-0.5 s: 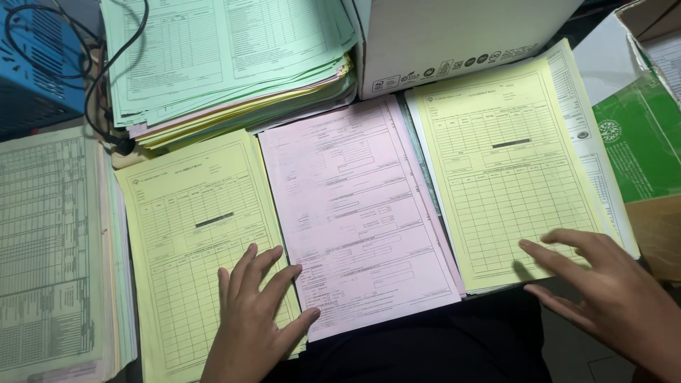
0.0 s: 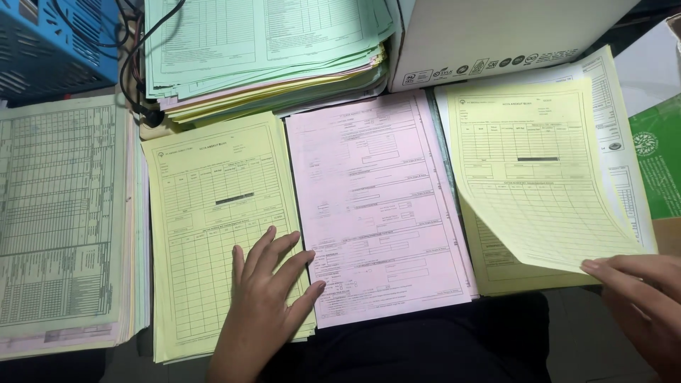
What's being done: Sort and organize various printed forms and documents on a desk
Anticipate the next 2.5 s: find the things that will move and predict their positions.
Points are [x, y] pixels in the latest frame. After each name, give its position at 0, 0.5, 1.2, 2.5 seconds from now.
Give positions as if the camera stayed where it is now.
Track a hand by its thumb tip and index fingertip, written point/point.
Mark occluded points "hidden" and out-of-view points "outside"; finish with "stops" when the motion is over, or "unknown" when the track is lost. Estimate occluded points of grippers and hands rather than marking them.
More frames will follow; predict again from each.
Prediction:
yellow printed form sheet: [530, 176] [393, 203] [241, 237] [232, 239]
left hand: [322, 286]/[313, 258] [351, 321]/[364, 317] [186, 362]/[199, 320] [237, 361]/[233, 291]
right hand: [605, 284]/[585, 267] [418, 330]/[395, 320] [415, 321]/[392, 305] [517, 297]/[492, 251]

